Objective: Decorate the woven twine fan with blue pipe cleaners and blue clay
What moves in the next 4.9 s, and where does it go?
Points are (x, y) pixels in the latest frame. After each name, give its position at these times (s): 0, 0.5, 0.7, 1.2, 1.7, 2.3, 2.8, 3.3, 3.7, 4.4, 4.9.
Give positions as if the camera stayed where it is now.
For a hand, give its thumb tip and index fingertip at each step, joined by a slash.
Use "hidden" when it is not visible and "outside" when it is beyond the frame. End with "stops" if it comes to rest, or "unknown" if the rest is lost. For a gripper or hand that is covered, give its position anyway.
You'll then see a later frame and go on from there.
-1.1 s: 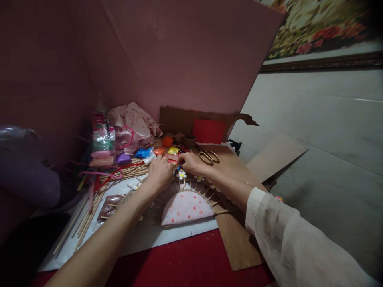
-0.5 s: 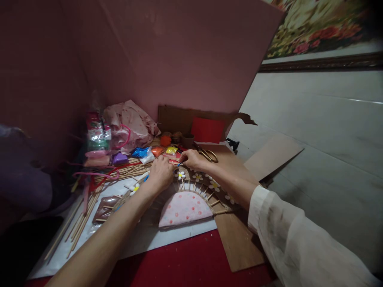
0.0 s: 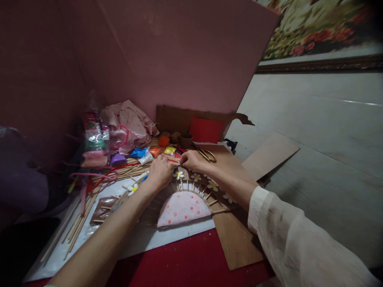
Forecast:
short blue clay strip: (178, 164) (181, 165) hidden hidden hidden (170, 164) (184, 166) (195, 178) (197, 185) (193, 190) (196, 191)
left hand: (171, 167)/(175, 167) (175, 167)/(177, 167) (175, 166)/(177, 166) (175, 166)/(178, 167) (174, 166)/(176, 166) (176, 156)/(179, 148) (180, 152)/(194, 161) (192, 185)/(194, 173) (199, 191)/(195, 187) (190, 187)/(189, 183) (205, 197)/(197, 189)
right hand: (185, 164)/(181, 164) (186, 164)/(181, 164) (188, 165)/(183, 165) (188, 168)/(183, 166) (184, 166)/(184, 161) (189, 160)/(184, 159) (187, 168)/(188, 172) (196, 177)/(196, 180) (199, 181)/(196, 182) (198, 184)/(197, 186) (197, 184)/(197, 186)

